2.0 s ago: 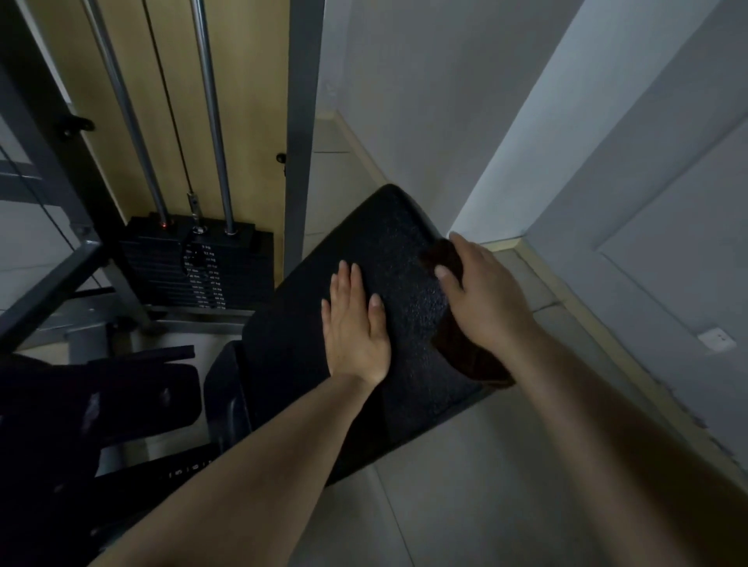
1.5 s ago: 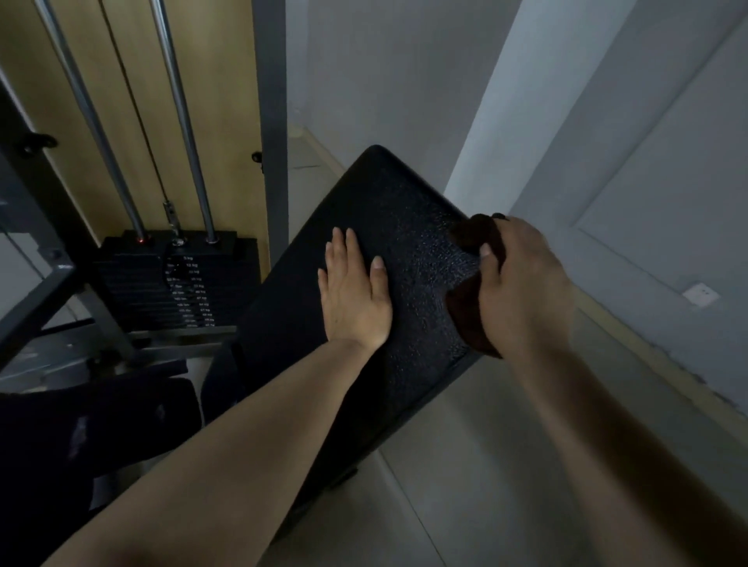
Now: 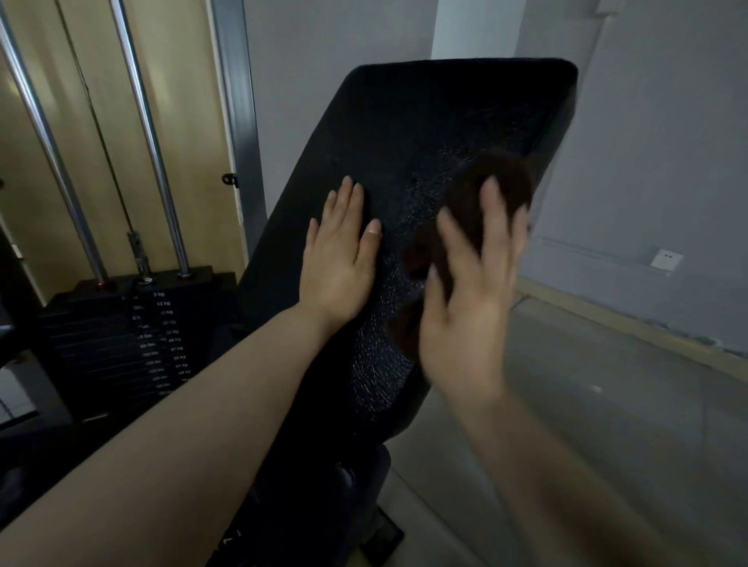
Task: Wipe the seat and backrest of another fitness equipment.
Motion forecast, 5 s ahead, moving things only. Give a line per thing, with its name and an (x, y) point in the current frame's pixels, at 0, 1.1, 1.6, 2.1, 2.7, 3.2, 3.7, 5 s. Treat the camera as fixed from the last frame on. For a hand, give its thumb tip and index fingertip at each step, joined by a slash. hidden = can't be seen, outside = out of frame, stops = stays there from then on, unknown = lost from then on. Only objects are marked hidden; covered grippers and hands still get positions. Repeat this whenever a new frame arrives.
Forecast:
dark brown cloth: (462, 240) (447, 263) (424, 265) (369, 378) (301, 322) (316, 384) (265, 310) (233, 450)
left hand: (373, 217)/(356, 178) (372, 323)/(353, 261) (490, 319)/(462, 251) (383, 434)/(353, 380) (275, 303)/(237, 292) (352, 364)/(317, 322) (271, 291)/(241, 289) (268, 427)/(240, 397)
right hand: (438, 261)/(444, 209) (404, 302)/(416, 247) (498, 225)/(483, 186) (356, 298)/(363, 267) (343, 298)/(358, 257) (352, 304)/(366, 259) (353, 296)/(361, 254) (252, 403)/(251, 322)

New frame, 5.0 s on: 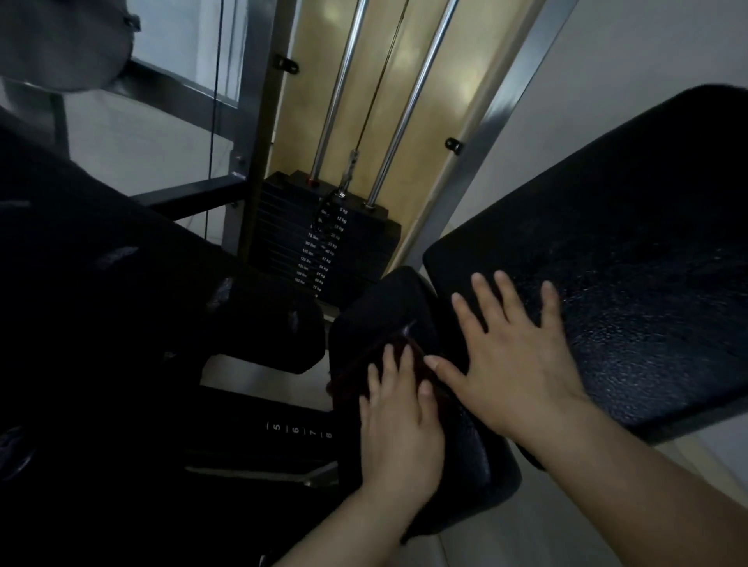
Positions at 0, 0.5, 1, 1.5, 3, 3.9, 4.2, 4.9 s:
dark brown cloth: (380, 372) (370, 325) (381, 295) (378, 333) (364, 316) (362, 319) (346, 365) (352, 361)
left hand: (419, 374)/(404, 333) (409, 333)/(405, 298) (420, 279)/(418, 262) (413, 344)/(412, 305) (375, 302)/(367, 290) (364, 294)/(360, 301) (364, 343)/(343, 337) (372, 326)/(355, 321)
right hand: (425, 346)/(456, 277) (429, 337)/(452, 275) (436, 342)/(453, 276) (442, 335)/(451, 278) (425, 342)/(449, 279) (426, 339)/(448, 277) stops

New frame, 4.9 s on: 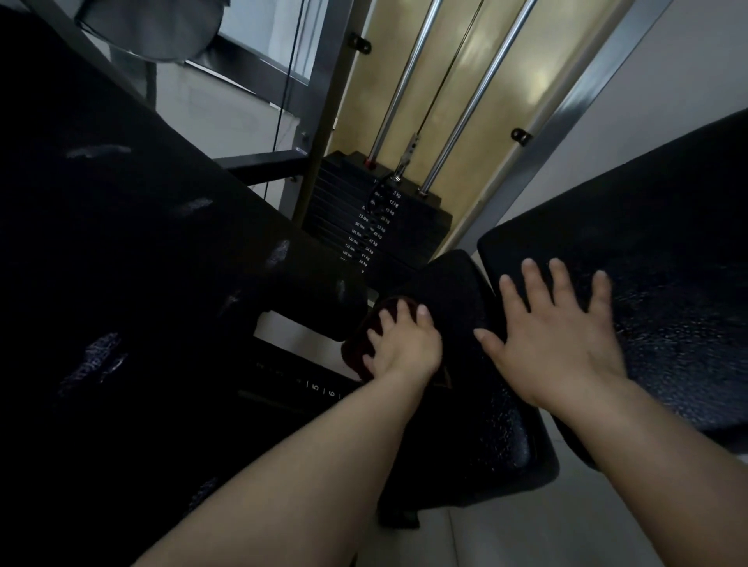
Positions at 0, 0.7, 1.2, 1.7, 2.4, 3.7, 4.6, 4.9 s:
dark brown cloth: (393, 337) (407, 376) (419, 298) (433, 292) (446, 314) (454, 397) (471, 442) (476, 435)
left hand: (418, 305)/(400, 300) (437, 345)/(418, 317) (421, 260)/(427, 271) (493, 262)/(484, 253) (379, 256)/(410, 272) (437, 268)/(426, 283) (453, 286)/(422, 272) (462, 286)/(425, 275)
right hand: (478, 318)/(506, 263) (478, 317)/(507, 261) (480, 312)/(507, 256) (503, 266)/(513, 240) (414, 290)/(433, 253) (492, 418)/(493, 374) (446, 419)/(457, 397) (449, 492)/(452, 440)

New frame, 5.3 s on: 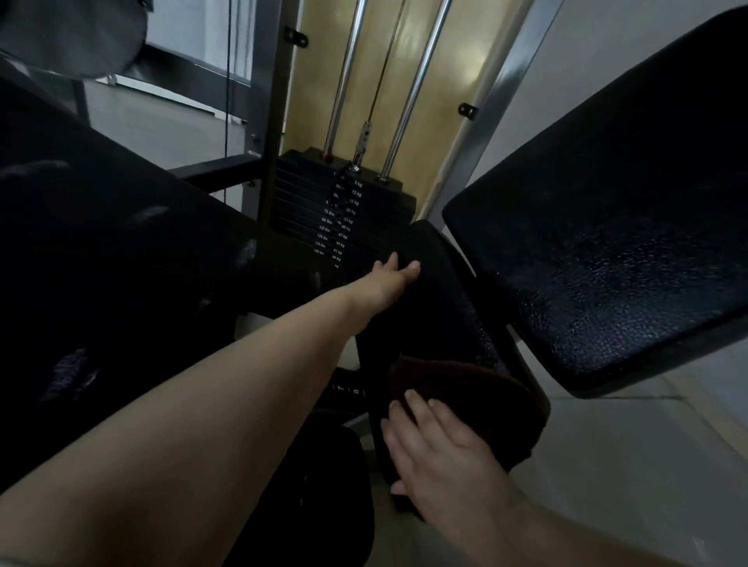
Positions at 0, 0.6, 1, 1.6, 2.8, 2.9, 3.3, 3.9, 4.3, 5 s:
dark brown cloth: (467, 409) (415, 404) (399, 382) (378, 307) (387, 318) (382, 319) (383, 305) (367, 277) (286, 254) (314, 271)
left hand: (416, 262)/(398, 262) (491, 477)/(410, 390) (430, 364)/(389, 351) (377, 298)/(362, 313) (316, 222)/(353, 247) (318, 218)/(355, 242) (302, 239)/(297, 233) (254, 239)/(233, 208) (248, 237)/(231, 213) (186, 239)/(174, 215)
right hand: (395, 494)/(412, 442) (423, 348)/(393, 326) (421, 343)/(404, 310) (424, 317)/(403, 280) (364, 233)/(369, 243) (358, 262)/(378, 249) (365, 321)/(368, 283) (367, 243)/(389, 252) (266, 243)/(284, 241) (307, 267)/(321, 260)

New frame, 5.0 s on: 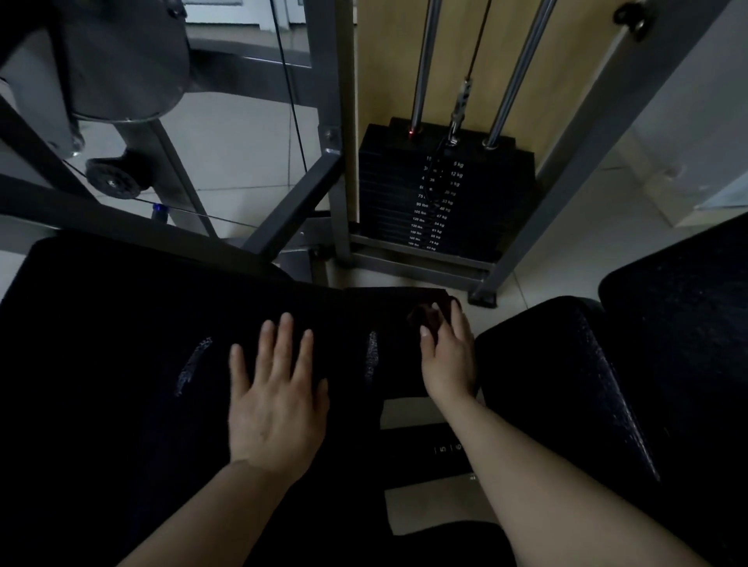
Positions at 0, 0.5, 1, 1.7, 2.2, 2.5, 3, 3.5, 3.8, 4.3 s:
dark brown cloth: (430, 327) (429, 327) (421, 344) (414, 326) (393, 307) (382, 340) (372, 306) (379, 329) (361, 326) (369, 306)
right hand: (423, 330)/(434, 307) (419, 331)/(440, 306) (402, 365)/(409, 346) (400, 339)/(402, 302) (372, 292)/(377, 275) (351, 386)/(344, 349) (346, 313)/(342, 281) (391, 318)/(429, 308) (344, 323)/(350, 291) (357, 291)/(342, 263)

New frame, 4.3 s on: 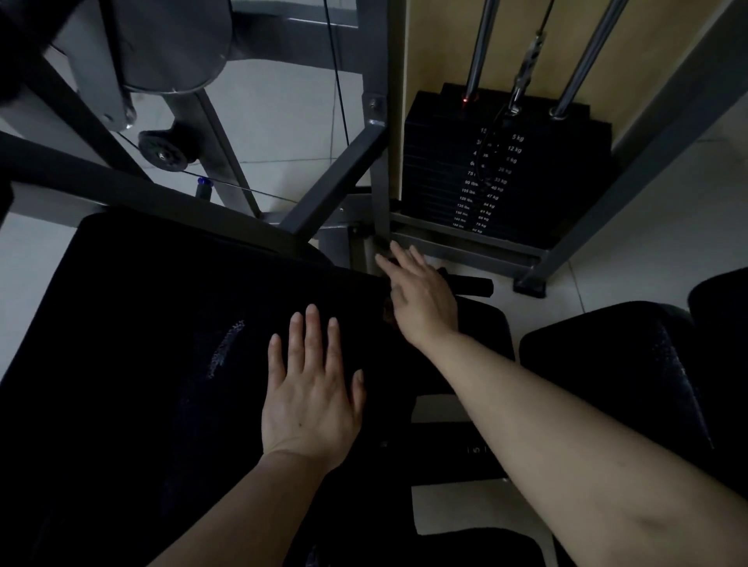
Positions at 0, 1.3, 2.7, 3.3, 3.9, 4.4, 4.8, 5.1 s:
dark brown cloth: (407, 295) (359, 293) (330, 280) (340, 350) (323, 383) (300, 370) (279, 264) (325, 391)
left hand: (355, 367)/(324, 325) (271, 398)/(267, 356) (260, 389)/(257, 354) (249, 432)/(246, 388) (244, 434)/(242, 387) (240, 432)/(238, 388) (242, 430)/(239, 386) (242, 427)/(232, 386)
right hand: (394, 279)/(380, 247) (330, 299)/(345, 273) (304, 265)/(318, 240) (315, 379)/(323, 332) (285, 443)/(283, 386) (281, 438)/(253, 374) (252, 256)/(267, 228) (272, 502)/(273, 426)

